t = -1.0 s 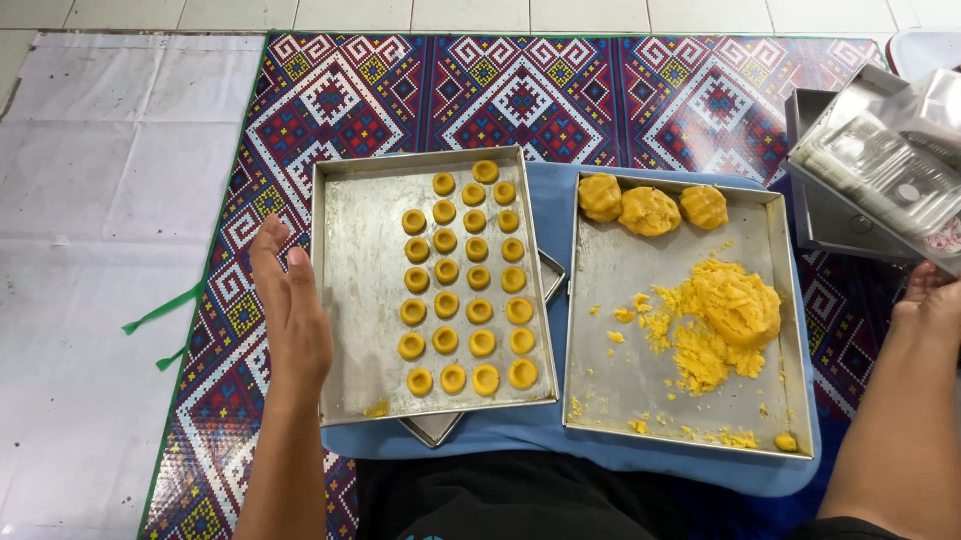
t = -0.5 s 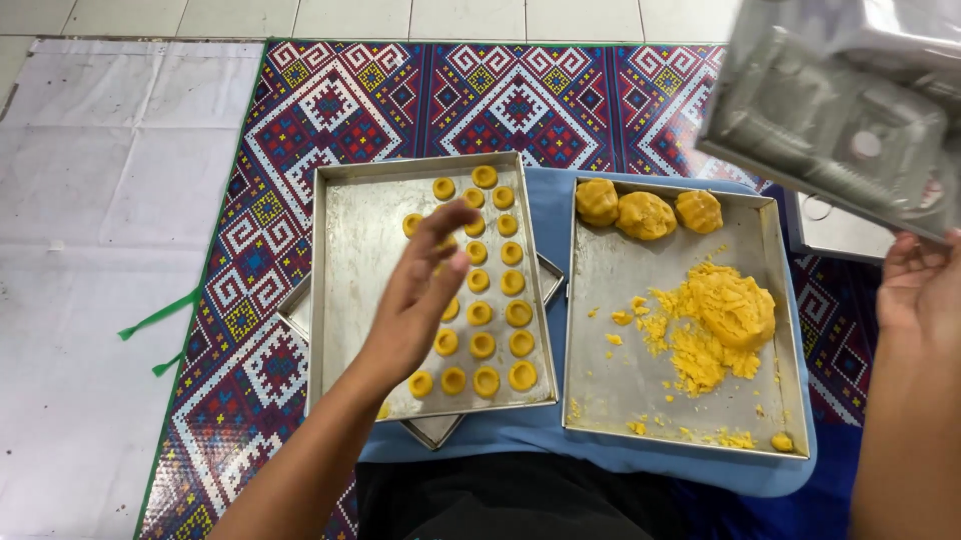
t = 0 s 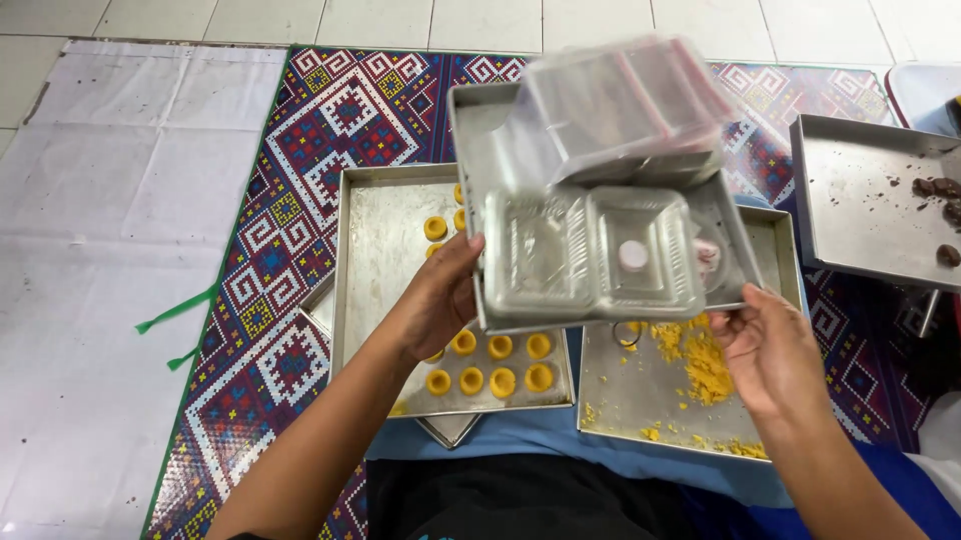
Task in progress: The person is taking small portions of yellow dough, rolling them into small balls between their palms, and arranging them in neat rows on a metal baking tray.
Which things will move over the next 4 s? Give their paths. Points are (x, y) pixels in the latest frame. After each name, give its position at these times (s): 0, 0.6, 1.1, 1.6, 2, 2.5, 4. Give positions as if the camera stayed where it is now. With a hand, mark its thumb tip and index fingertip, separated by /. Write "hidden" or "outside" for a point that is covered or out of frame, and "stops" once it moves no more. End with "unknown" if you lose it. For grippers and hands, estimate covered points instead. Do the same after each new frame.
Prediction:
metal tray of plastic containers and bags: (601, 207) (556, 219) (537, 231) (417, 208) (433, 230) (506, 248) (864, 214)
metal tray with chocolate bits: (893, 202) (893, 202) (894, 193) (748, 140) (502, 374) hidden (443, 285)
left hand: (482, 243)/(504, 242) (440, 274)/(458, 257) (390, 293)/(420, 275) (242, 310)/(295, 273) (266, 321)/(322, 288) (355, 319)/(386, 284) (314, 315)/(325, 321)
right hand: (746, 290)/(728, 282) (945, 223)/(929, 246) (874, 267)/(897, 275) (805, 233)/(840, 218) (571, 337)/(566, 331) (775, 277)/(667, 272) (855, 288)/(851, 283)

